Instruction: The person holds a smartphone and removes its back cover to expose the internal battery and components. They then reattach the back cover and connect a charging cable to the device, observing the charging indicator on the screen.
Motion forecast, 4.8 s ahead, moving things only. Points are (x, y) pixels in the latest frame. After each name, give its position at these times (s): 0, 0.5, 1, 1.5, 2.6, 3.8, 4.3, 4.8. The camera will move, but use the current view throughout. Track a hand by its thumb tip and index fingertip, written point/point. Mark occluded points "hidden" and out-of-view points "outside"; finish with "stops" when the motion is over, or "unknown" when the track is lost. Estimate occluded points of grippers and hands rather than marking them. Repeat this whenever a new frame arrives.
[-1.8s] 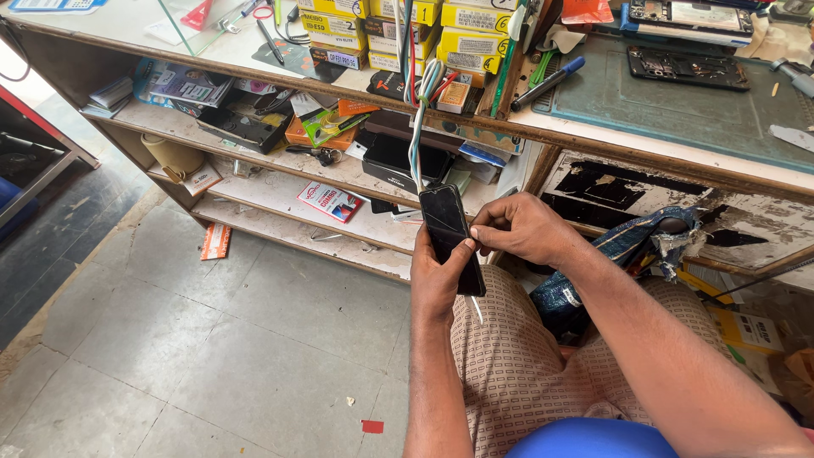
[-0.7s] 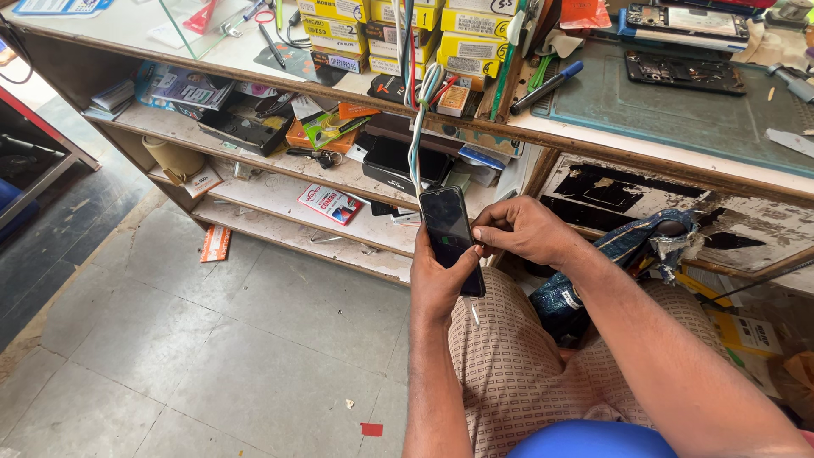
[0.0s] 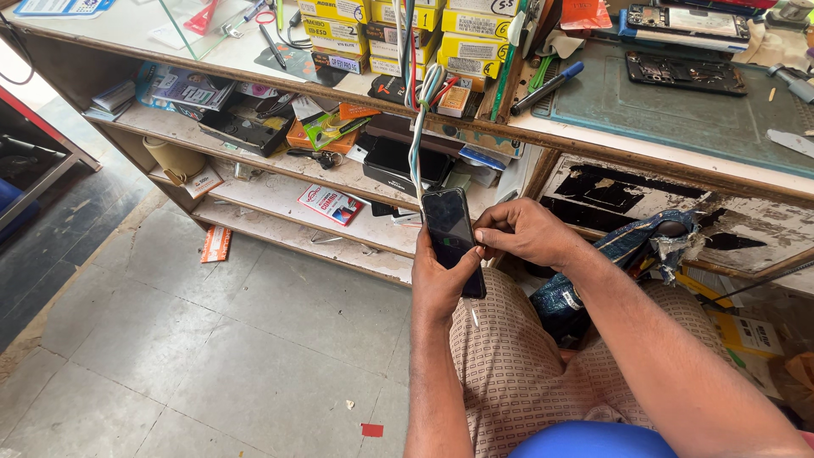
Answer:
black smartphone: (453, 240) (451, 241) (452, 241) (452, 242) (521, 164) (596, 101) (590, 100) (588, 104)
white charging cable: (474, 317) (474, 317) (474, 317) (474, 317) (493, 273) (531, 216) (538, 212) (538, 212)
left hand: (479, 251)/(450, 218) (480, 252)/(446, 216) (481, 251)/(452, 219) (479, 251)/(453, 220) (443, 231)/(419, 197) (466, 235)/(453, 214) stops
right hand: (478, 235)/(474, 239) (478, 235)/(475, 240) (477, 236)/(474, 240) (476, 235)/(474, 241) (535, 171)/(528, 167) (614, 97)/(637, 92) (598, 98)/(622, 105) (596, 99)/(617, 101)

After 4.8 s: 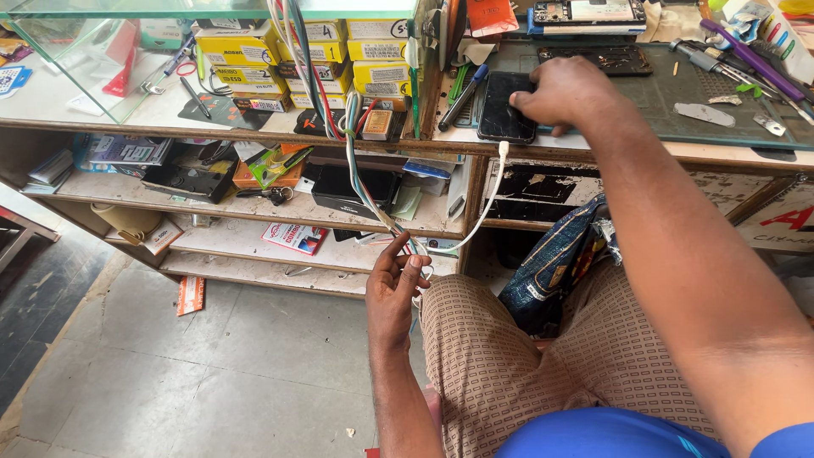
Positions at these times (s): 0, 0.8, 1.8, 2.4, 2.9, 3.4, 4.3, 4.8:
white charging cable: (481, 219) (486, 188) stops
left hand: (420, 257)/(407, 235) (460, 272)/(441, 253) (467, 281)/(458, 291) (461, 272)/(456, 266) (327, 232)/(334, 233) (526, 215)/(525, 212) (528, 129)/(473, 85) (525, 126)/(470, 89)
right hand: (516, 101)/(538, 98) (491, 77)/(488, 55) (543, 99)/(567, 118) (528, 117)/(559, 135) (558, 127)/(585, 144) (654, 125)/(663, 121) (779, 42)/(785, 37) (721, 62)/(728, 54)

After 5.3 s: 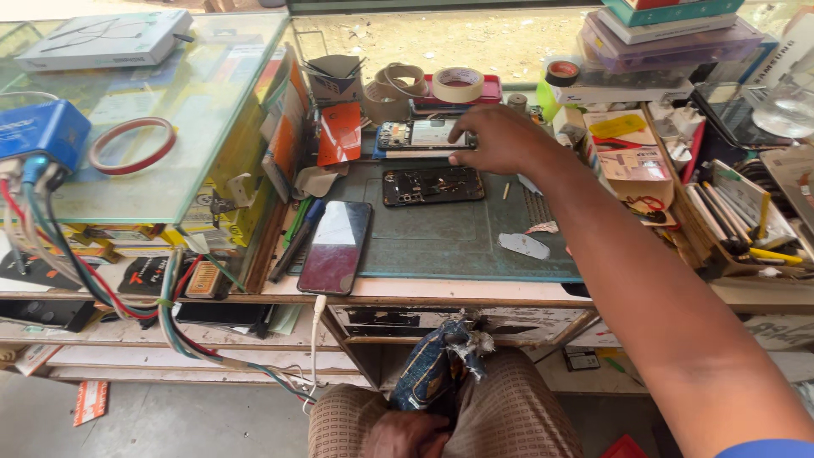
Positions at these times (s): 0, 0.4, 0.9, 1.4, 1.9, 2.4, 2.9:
stack of opened phones: (426, 136) (422, 136) (417, 89) (420, 119) (407, 132) stops
orange plastic packet: (340, 134) (340, 134) (340, 134) (340, 134) (340, 134) (339, 70) (314, 147)
left hand: (445, 432)/(438, 417) (422, 430)/(419, 421) (422, 432)/(420, 425) (425, 429)/(420, 421) (424, 428)/(418, 420) (428, 407)/(427, 398) (435, 265)/(432, 263)
right hand: (454, 164)/(457, 140) (434, 161)/(431, 123) (435, 116)/(435, 72) (434, 145)/(432, 108) (385, 155)/(380, 122) (373, 57)/(371, 50) (320, 125)/(324, 117)

